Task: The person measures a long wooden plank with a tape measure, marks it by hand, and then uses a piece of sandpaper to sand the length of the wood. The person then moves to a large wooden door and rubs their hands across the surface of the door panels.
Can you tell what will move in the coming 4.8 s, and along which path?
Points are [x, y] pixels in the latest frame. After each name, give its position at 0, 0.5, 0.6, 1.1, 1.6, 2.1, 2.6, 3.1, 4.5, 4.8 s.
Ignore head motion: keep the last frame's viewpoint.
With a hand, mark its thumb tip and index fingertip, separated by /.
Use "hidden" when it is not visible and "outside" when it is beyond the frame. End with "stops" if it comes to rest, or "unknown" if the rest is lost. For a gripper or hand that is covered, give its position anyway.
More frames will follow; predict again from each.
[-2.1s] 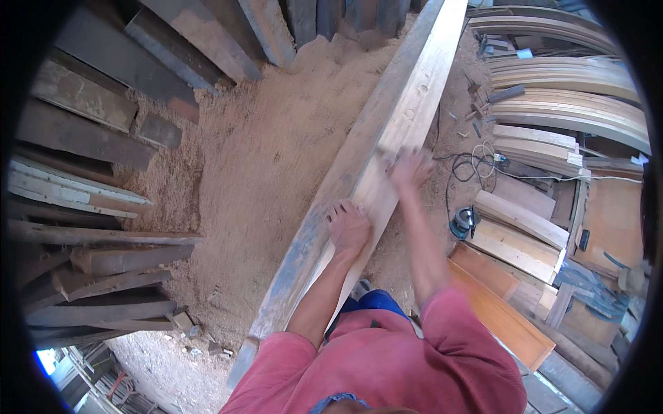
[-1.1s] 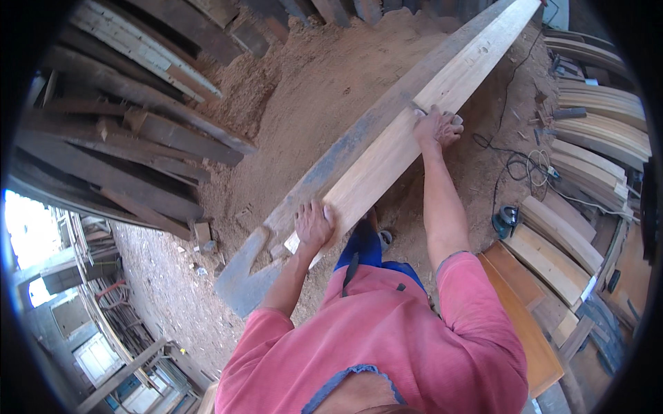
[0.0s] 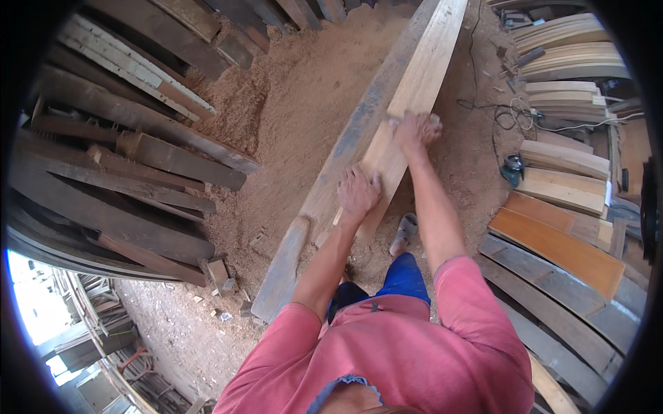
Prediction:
small sanding block with sandpaper: [413, 122] [393, 172] [408, 149] [369, 220] [372, 212] [412, 138] [420, 248] [513, 214] hidden hidden
left hand: [372, 173]/[351, 168] [344, 230]/[339, 207] [347, 231]/[344, 210] [342, 226]/[341, 207] [343, 225]/[340, 207] [338, 227]/[337, 209] [327, 229]/[318, 210] [336, 225]/[329, 204] [315, 375]/[324, 371] [307, 384]/[314, 378]
right hand: [395, 122]/[409, 116] [375, 176]/[390, 169] [390, 151]/[406, 147] [357, 219]/[367, 212] [357, 212]/[371, 206] [404, 136]/[416, 137] [431, 230]/[429, 246] [494, 212]/[493, 215] [291, 318]/[294, 310] [291, 326]/[293, 316]

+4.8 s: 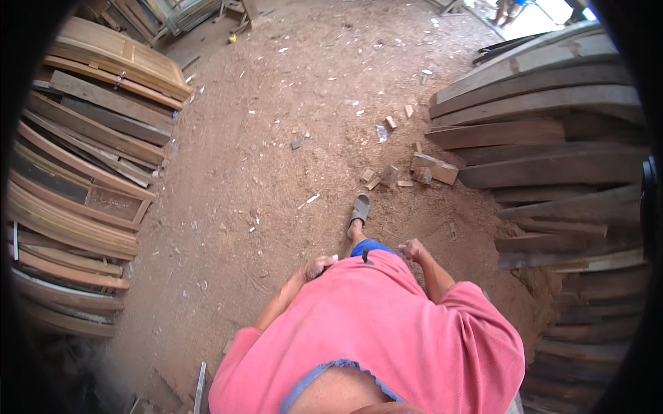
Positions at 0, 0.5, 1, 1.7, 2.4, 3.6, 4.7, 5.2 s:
left hand: [336, 257]/[341, 269] [341, 172]/[345, 191] [335, 96]/[337, 113] [332, 48]/[340, 61] [278, 15]/[285, 23] [227, 51]/[230, 58] [106, 52]/[99, 55] [108, 55]/[101, 57]
right hand: [397, 253]/[405, 260] [385, 142]/[390, 144] [376, 103]/[380, 109] [388, 68]/[391, 71] [309, 28]/[313, 31] [244, 20]/[249, 20] [198, 23]/[199, 22] [176, 37]/[180, 36]

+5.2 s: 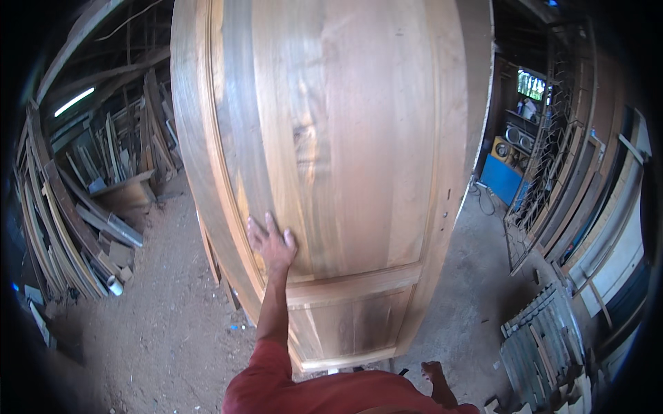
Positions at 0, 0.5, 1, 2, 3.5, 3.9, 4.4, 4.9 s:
left hand: [287, 231]/[266, 216] [297, 308]/[276, 283] [301, 299]/[286, 278] [351, 208]/[314, 179] [301, 167]/[259, 148] [256, 177]/[223, 165] [233, 185]/[197, 176] [228, 186]/[192, 178]
right hand: [422, 362]/[420, 370] [423, 387]/[425, 392] [437, 397]/[436, 403] [440, 388]/[441, 394] [426, 351]/[424, 359] [431, 367]/[430, 374] [417, 368]/[419, 375] [400, 364]/[402, 369]

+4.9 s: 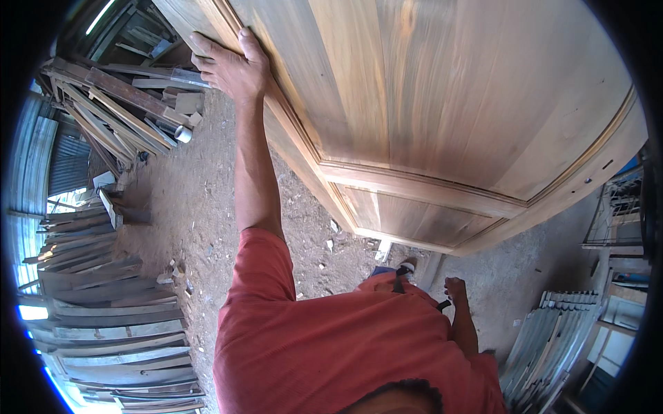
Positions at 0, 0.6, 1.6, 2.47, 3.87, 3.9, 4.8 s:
left hand: [251, 34]/[192, 40] [256, 46]/[204, 42] [308, 61]/[267, 60] [328, 74]/[279, 65] [313, 3]/outside [311, 4]/outside outside
right hand: [445, 278]/[444, 283] [446, 275]/[446, 282] [523, 165]/[541, 170] [523, 162]/[539, 164] [475, 202]/[502, 191] [470, 202]/[498, 191] [496, 216]/[515, 206]

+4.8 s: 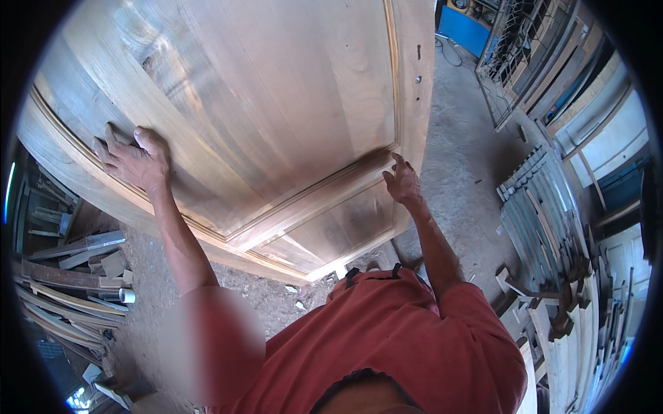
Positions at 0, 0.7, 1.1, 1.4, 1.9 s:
left hand: [140, 125]/[106, 126] [134, 128]/[104, 125] [144, 133]/[112, 129] [149, 127]/[115, 125] [155, 133]/[121, 127]
right hand: [386, 173]/[394, 154] [372, 140]/[383, 123] [377, 103]/[385, 96] [372, 87]/[379, 84] [374, 122]/[377, 112]

